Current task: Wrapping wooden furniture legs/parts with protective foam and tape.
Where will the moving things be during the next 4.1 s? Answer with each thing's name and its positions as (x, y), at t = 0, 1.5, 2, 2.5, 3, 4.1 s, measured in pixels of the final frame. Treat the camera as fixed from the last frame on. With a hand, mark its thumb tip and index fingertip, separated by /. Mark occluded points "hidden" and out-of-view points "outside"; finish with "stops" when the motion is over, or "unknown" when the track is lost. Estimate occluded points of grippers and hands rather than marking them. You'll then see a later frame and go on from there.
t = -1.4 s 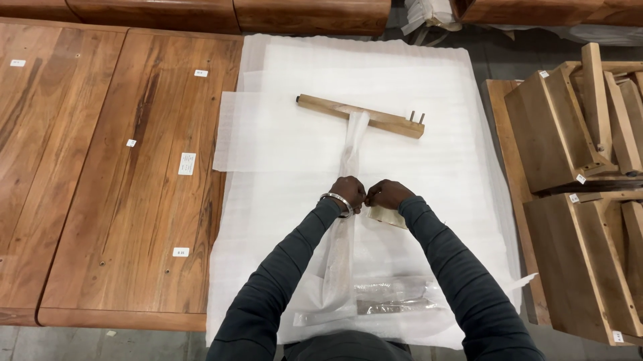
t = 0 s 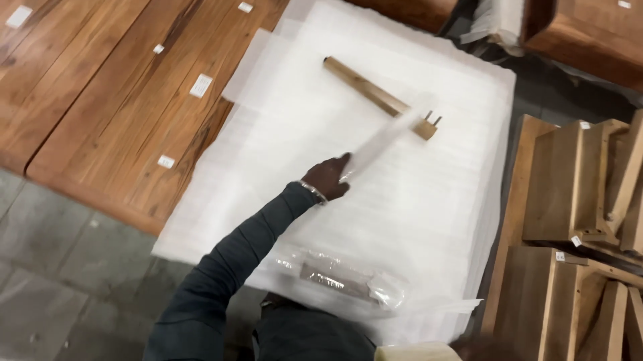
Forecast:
foam-wrapped wooden leg: (337, 183) (373, 201) (350, 207) (340, 204) (333, 202) (352, 203)
left hand: (345, 187)/(343, 157) (302, 184)/(306, 176) (302, 171)/(297, 170) (293, 177)/(290, 180) (291, 179)/(291, 181) (294, 172)/(295, 184)

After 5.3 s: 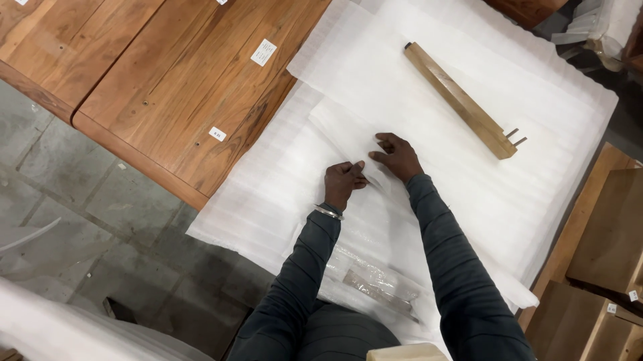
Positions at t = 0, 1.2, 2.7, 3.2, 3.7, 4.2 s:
roll of clear packing tape: (406, 354) (406, 354) hidden (442, 199) (454, 211) (449, 215)
foam-wrapped wooden leg: (412, 209) (431, 215) (445, 224) (445, 201) stops
left hand: (363, 161)/(363, 173) (359, 159)/(358, 170) (412, 224)/(420, 193) (413, 233)/(422, 198) (409, 232)/(423, 201) (417, 224)/(417, 216)
right hand: (371, 152)/(379, 139) (374, 181)/(384, 157) unknown

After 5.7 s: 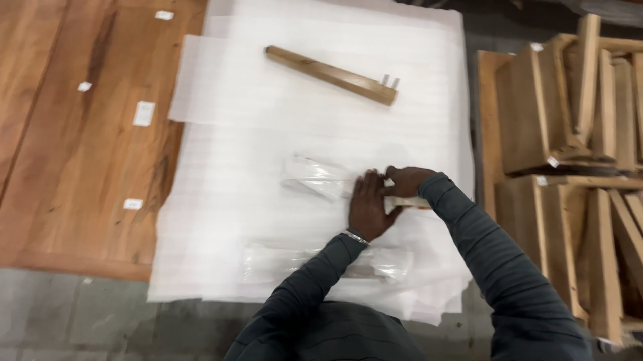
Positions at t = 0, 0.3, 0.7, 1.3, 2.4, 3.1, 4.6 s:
roll of clear packing tape: (410, 199) (403, 182) (397, 187) (394, 185) (394, 185) (392, 180) (398, 181)
left hand: (402, 203)/(381, 175) (389, 184)/(380, 174) (382, 187)/(376, 172) (381, 186)/(374, 173) (381, 186)/(375, 174) (378, 180)/(373, 175) (426, 234)/(422, 194)
right hand: (383, 190)/(389, 173) (435, 172)/(433, 164) (427, 209)/(428, 194) (426, 207)/(431, 206) (430, 204)/(432, 198) (416, 188)/(417, 182) (407, 182)/(405, 174)

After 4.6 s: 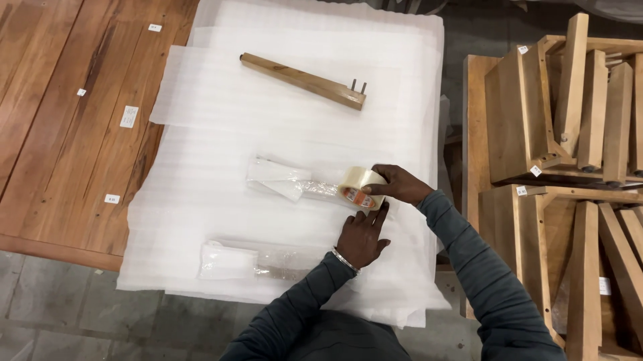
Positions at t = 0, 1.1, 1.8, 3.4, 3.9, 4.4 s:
roll of clear packing tape: (362, 189) (422, 216) (428, 227) (452, 244) (406, 285) (345, 340)
foam-wrapped wooden leg: (316, 187) (322, 191) (325, 192) (322, 192) (319, 199) (335, 205)
left hand: (388, 244)/(384, 203) (368, 207)/(354, 179) (408, 202)/(408, 200) (397, 221)/(400, 211) (384, 237)/(390, 213) (332, 221)/(335, 198)
right hand: (366, 190)/(372, 182) (404, 212)/(406, 210) (411, 211)/(416, 206) (451, 235)/(454, 230) unknown

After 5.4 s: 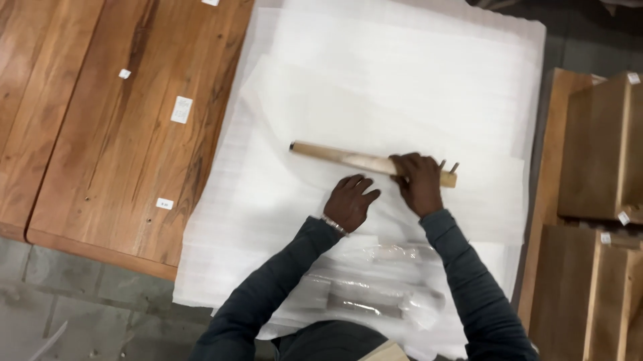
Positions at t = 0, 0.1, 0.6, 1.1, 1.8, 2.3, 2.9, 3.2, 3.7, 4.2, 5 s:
wooden leg with two bolts: (373, 164) (371, 177) (372, 179) (371, 179) (394, 169) (389, 160) (374, 185) (374, 182) (371, 183) (376, 176) (389, 151)
white foam sheet: (382, 160) (379, 165) (371, 169) (371, 171) (365, 169) (361, 166) (364, 165) (367, 165) (364, 163) (368, 160) (382, 146)
left hand: (366, 199)/(376, 191) (364, 204)/(368, 194) (371, 203)/(370, 196) (365, 207)/(364, 206) (364, 209)/(365, 207) (363, 207)/(363, 207) (362, 207)/(366, 201) (362, 206)/(366, 201) (370, 183)/(371, 179) (373, 160)/(372, 156) (373, 156)/(362, 137)
right hand: (393, 176)/(392, 157) (391, 188)/(389, 169) (390, 189)/(391, 171) (389, 191)/(387, 172) (378, 168)/(381, 151) (379, 166)/(392, 139) (369, 190)/(370, 169) (371, 188)/(370, 168) (384, 176)/(381, 162) (369, 184)/(376, 166) (385, 146)/(391, 129)

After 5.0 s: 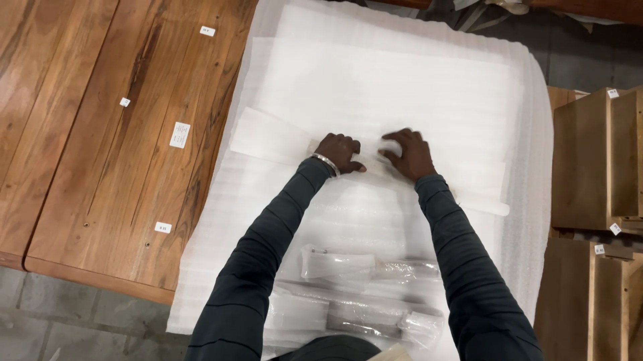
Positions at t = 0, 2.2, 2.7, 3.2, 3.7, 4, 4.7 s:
roll of clear packing tape: (392, 354) hidden (397, 246) (388, 266) (380, 257) (380, 244) (391, 223)
wooden leg with two bolts: (380, 165) (385, 168) (371, 215) (351, 243) (346, 238) (343, 236) (346, 226)
white foam sheet: (372, 160) (385, 168) (376, 211) (356, 235) (350, 231) (347, 228) (346, 226)
left hand: (365, 172)/(354, 154) (383, 186)/(367, 170) (367, 243)/(348, 228) (351, 241)/(339, 252) (352, 255)/(345, 247) (342, 240)/(349, 235) (348, 202)/(346, 189)

